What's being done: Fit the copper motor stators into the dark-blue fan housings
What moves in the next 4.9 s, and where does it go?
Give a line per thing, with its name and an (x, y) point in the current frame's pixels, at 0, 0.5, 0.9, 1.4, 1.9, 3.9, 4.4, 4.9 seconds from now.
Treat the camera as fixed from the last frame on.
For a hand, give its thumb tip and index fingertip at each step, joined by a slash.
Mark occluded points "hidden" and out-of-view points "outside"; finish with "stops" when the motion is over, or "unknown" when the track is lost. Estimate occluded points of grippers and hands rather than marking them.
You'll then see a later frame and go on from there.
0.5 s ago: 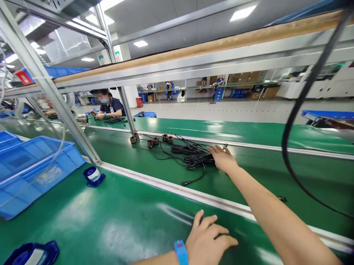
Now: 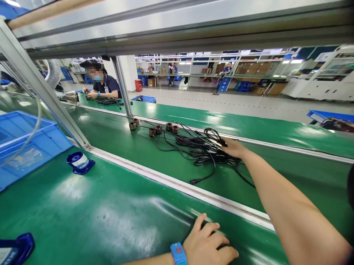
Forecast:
bundle of black cables: (206, 147) (211, 149) (214, 152) (211, 151) (220, 135) (326, 147) hidden outside
pair of copper motor stators: (134, 124) (134, 124) (134, 124) (134, 124) (134, 124) hidden hidden (212, 172)
left hand: outside/(236, 252) outside/(236, 256) outside/(235, 257) outside/(235, 258) (217, 133)/(219, 137) outside unknown
right hand: (221, 146)/(219, 142) (230, 134)/(235, 138) (218, 148)/(222, 147) (209, 150)/(210, 144) (210, 132)/(216, 135) unknown

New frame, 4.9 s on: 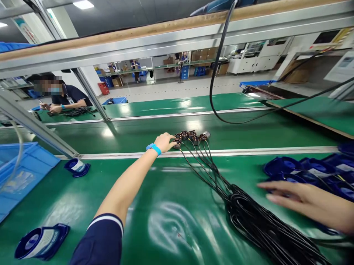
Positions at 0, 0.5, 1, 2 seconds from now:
pair of copper motor stators: (179, 139) (182, 143) (147, 193) (138, 197)
pair of copper motor stators: (192, 137) (191, 135) (180, 138) (150, 179)
pair of copper motor stators: (204, 137) (204, 137) (204, 137) (225, 135)
left hand: (177, 143)/(177, 139) (183, 140)/(182, 136) (146, 190)/(148, 187) (221, 141)/(220, 139)

